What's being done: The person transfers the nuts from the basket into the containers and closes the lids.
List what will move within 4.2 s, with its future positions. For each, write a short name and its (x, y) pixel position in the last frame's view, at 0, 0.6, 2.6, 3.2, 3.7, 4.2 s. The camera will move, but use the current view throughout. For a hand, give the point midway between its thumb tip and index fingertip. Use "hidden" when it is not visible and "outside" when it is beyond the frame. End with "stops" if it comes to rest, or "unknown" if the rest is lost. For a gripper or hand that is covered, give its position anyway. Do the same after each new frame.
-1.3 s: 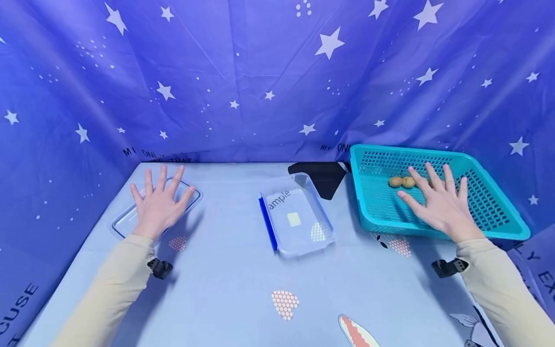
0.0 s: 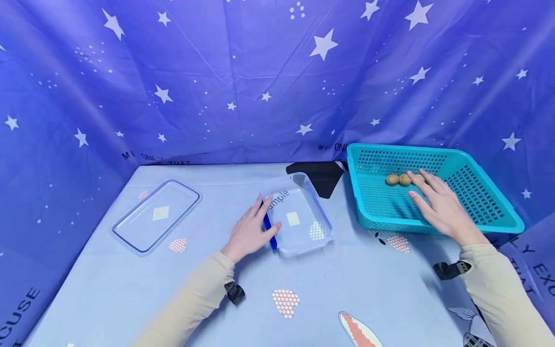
clear plastic container: (295, 214) (289, 215) (278, 214) stops
walnut: hidden hidden hidden (443, 207) (429, 199) (402, 192)
left hand: (279, 208) (269, 207) (256, 204) stops

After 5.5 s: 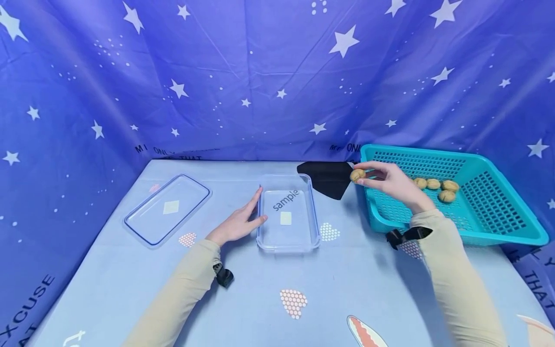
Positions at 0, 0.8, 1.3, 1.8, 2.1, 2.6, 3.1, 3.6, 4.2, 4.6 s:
walnut: (357, 175) (306, 176) (279, 182) (277, 186) (272, 241) stops
right hand: (360, 173) (308, 176) (282, 182) (278, 186) (279, 187) (291, 188) (306, 186) (335, 188) (373, 192) (399, 199)

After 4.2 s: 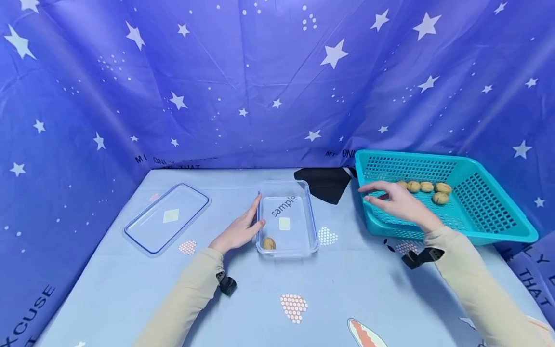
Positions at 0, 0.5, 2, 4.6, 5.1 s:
right hand: (367, 195) (393, 201) (440, 224) unknown

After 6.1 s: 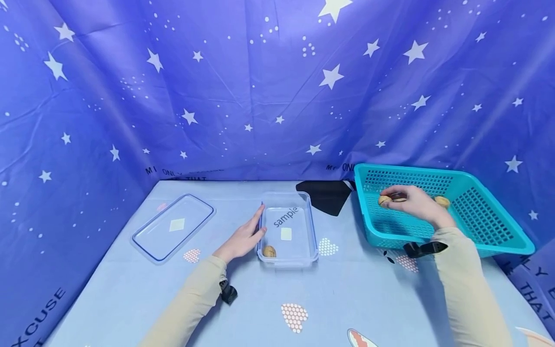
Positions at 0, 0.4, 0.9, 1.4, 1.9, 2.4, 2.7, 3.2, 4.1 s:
walnut: (384, 200) (358, 200) (325, 204) (303, 212) (288, 227) stops
right hand: (387, 200) (362, 199) (329, 203) (306, 212) (299, 220) (318, 214) (334, 213) (359, 207) (393, 195)

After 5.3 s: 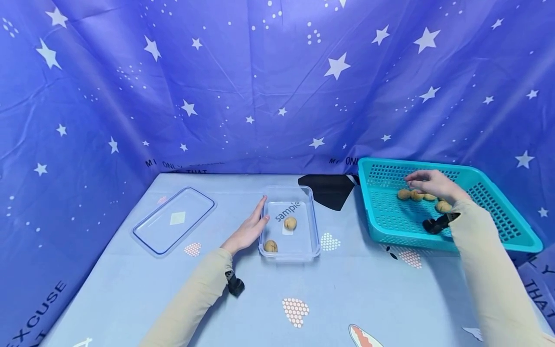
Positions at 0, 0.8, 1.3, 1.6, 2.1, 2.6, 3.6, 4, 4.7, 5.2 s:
walnut: (404, 195) (403, 194) (393, 199) (392, 200) (390, 188) (391, 182) (380, 173) (365, 175) (334, 193) (321, 203)
right hand: (413, 181) (409, 188) (400, 197) (397, 198) (396, 188) (397, 180) (386, 171) (370, 174) (339, 193) (324, 205)

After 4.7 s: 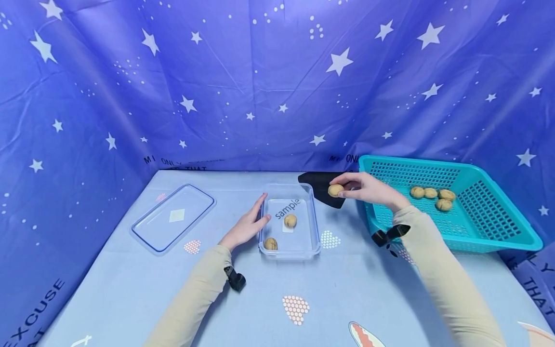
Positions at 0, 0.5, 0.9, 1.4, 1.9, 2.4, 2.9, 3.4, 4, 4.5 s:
walnut: (336, 191) (322, 201) (311, 214) (308, 225) (306, 249) stops
right hand: (340, 191) (325, 203) (315, 214) (310, 227) (315, 228) (324, 222) (337, 214) (356, 201) (382, 184) (401, 179)

